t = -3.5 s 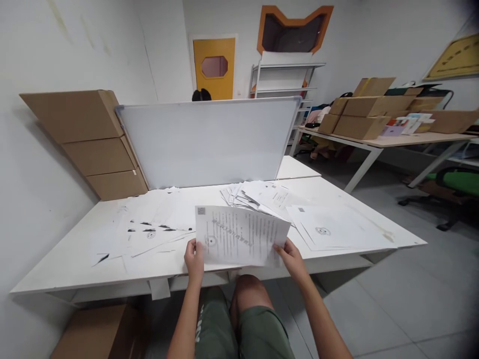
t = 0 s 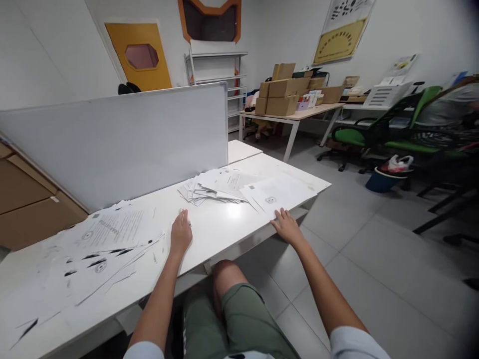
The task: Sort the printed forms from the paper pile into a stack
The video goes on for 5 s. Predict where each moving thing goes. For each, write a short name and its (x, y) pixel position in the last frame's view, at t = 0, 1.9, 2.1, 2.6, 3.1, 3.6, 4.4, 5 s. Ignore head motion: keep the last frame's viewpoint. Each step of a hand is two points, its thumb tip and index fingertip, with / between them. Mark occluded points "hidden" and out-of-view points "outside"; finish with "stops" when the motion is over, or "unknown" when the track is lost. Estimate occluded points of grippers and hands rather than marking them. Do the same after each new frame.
white form with round seal: (278, 193) (204, 240) (199, 229) (202, 233) (221, 245) (233, 238) (231, 235) (230, 229)
right hand: (269, 221)/(272, 211) (239, 220)/(240, 214) (235, 218)/(236, 214) (240, 221)/(239, 226) (248, 228)/(252, 232) (257, 226)/(262, 229) (253, 221)/(257, 224) (253, 219)/(259, 222)

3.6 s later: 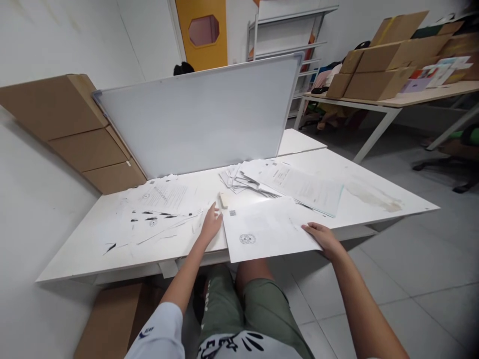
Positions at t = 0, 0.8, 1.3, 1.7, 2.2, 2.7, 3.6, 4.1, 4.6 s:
white form with round seal: (268, 229) (269, 227) (270, 222) (267, 225) (265, 175) (147, 183) (161, 211) (167, 199) (165, 194)
left hand: (220, 214)/(216, 202) (226, 216)/(228, 202) (222, 215)/(229, 204) (222, 214)/(229, 204) (226, 218)/(230, 205) (228, 218)/(230, 204) (227, 219)/(230, 204) (222, 212)/(224, 198) (223, 217)/(221, 210)
right hand: (301, 226)/(305, 231) (297, 219)/(301, 223) (298, 217)/(303, 222) (305, 219)/(310, 223) (269, 177)/(275, 180) (194, 184)/(197, 188) (181, 227)/(177, 220) (201, 218)/(201, 203) (183, 213)/(179, 200)

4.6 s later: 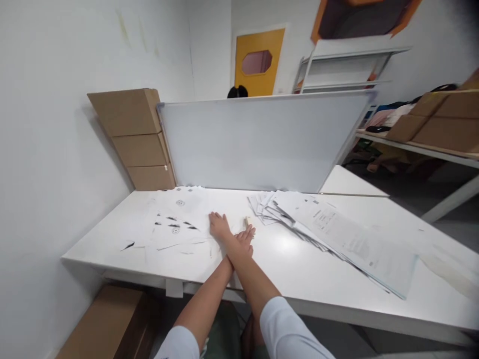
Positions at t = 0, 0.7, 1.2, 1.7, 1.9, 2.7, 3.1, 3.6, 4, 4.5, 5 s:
table forms with teal sheet: (353, 242) (370, 239) (381, 248) (392, 260) (397, 260) (395, 265) (313, 266) (316, 277) (323, 283) (292, 302) (260, 310)
watermarked form with QR code: hidden hidden hidden hidden hidden hidden hidden (277, 297) (284, 298) (316, 278) (316, 278)
left hand: (246, 246)/(244, 237) (242, 233)/(244, 218) (243, 233)/(243, 218) (245, 234)/(245, 219) (244, 234)/(246, 221) (242, 234)/(246, 222) (242, 233)/(246, 223) (247, 235)/(247, 224) (251, 238)/(249, 225) (236, 300)/(236, 296) (200, 318)/(209, 307)
right hand: (205, 230)/(203, 214) (316, 220)/(331, 218) (336, 239)/(338, 225) (318, 232)/(323, 228) (315, 232)/(324, 222) (331, 246)/(323, 240) (278, 284)/(269, 272) (303, 302)/(294, 299) (323, 297)/(312, 294) outside/(251, 353) (284, 338)/(289, 305)

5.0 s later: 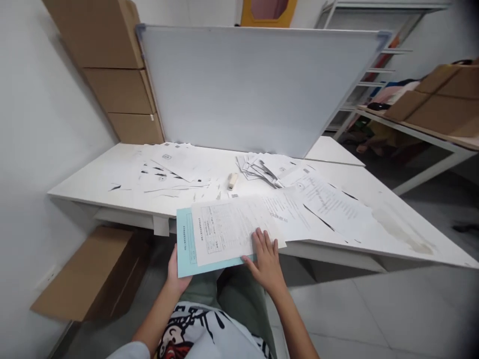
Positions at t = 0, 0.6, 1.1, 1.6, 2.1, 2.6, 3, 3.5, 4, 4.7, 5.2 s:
table forms with teal sheet: (228, 232) (218, 245) (217, 248) (218, 244) (208, 242) (219, 242) (243, 249) (253, 229) (255, 221) (256, 217) (258, 217)
watermarked form with QR code: (283, 212) (283, 212) (283, 212) (283, 212) (280, 224) (356, 214) (305, 203) (309, 193) stops
left hand: (179, 242)/(188, 237) (190, 251)/(197, 248) (190, 248)/(195, 248) (192, 249)/(195, 248) (180, 245)/(182, 243) (194, 240)/(198, 236) (225, 241)/(225, 239) (223, 217)/(221, 207) (222, 192)/(223, 184) (226, 192)/(227, 184) (223, 196)/(234, 185)
right hand: (245, 254)/(254, 233) (248, 265)/(237, 252) (247, 270)/(237, 260) (249, 263)/(236, 257) (287, 246)/(278, 225) (352, 222)/(374, 202) (303, 221)/(305, 209) (288, 246)/(283, 243) (287, 234)/(287, 233) (290, 233)/(291, 233) (294, 235)/(296, 232)

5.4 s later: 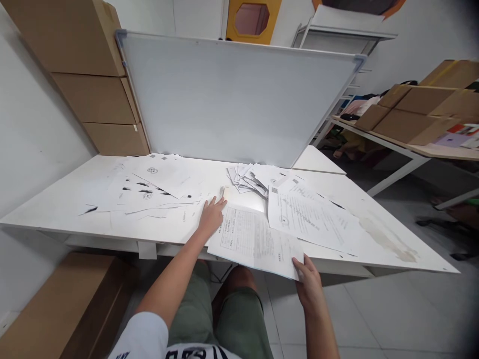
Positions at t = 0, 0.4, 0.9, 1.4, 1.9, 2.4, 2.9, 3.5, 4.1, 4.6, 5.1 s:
table forms with teal sheet: (254, 242) (264, 243) (277, 202) (189, 180) (177, 182) (168, 174) stops
watermarked form with QR code: (307, 218) (307, 218) (307, 218) (307, 218) (307, 218) (307, 218) (346, 236) (358, 249) (355, 245) (353, 244) (341, 237)
left hand: (217, 214)/(228, 202) (218, 211)/(219, 197) (216, 211)/(215, 201) (217, 212)/(217, 205) (219, 215)/(219, 206) (217, 208)/(217, 197) stops
right hand: (293, 257)/(292, 247) (294, 266)/(292, 249) (301, 232)/(299, 221) (211, 177)/(205, 173) (196, 193)/(200, 185) (193, 196)/(193, 177) (287, 213)/(301, 208) (295, 216)/(297, 211) (289, 207)/(304, 205) (294, 210)/(302, 204) (302, 210)/(304, 202)

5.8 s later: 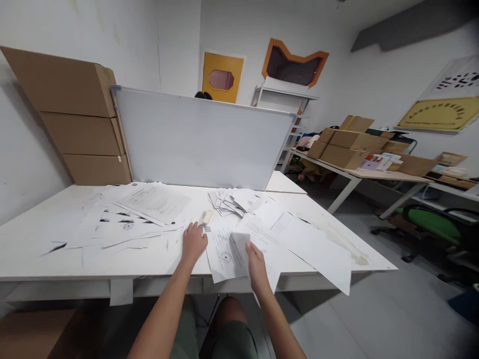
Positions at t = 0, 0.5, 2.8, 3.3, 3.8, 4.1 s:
watermarked form with QR code: (241, 251) (242, 256) (244, 237) (235, 209) (219, 205) (221, 210)
right hand: (245, 239)/(237, 236) (238, 235)/(239, 229) (273, 232)/(279, 224) (262, 212)/(265, 210) (262, 223)/(260, 220) (273, 225)/(271, 225)

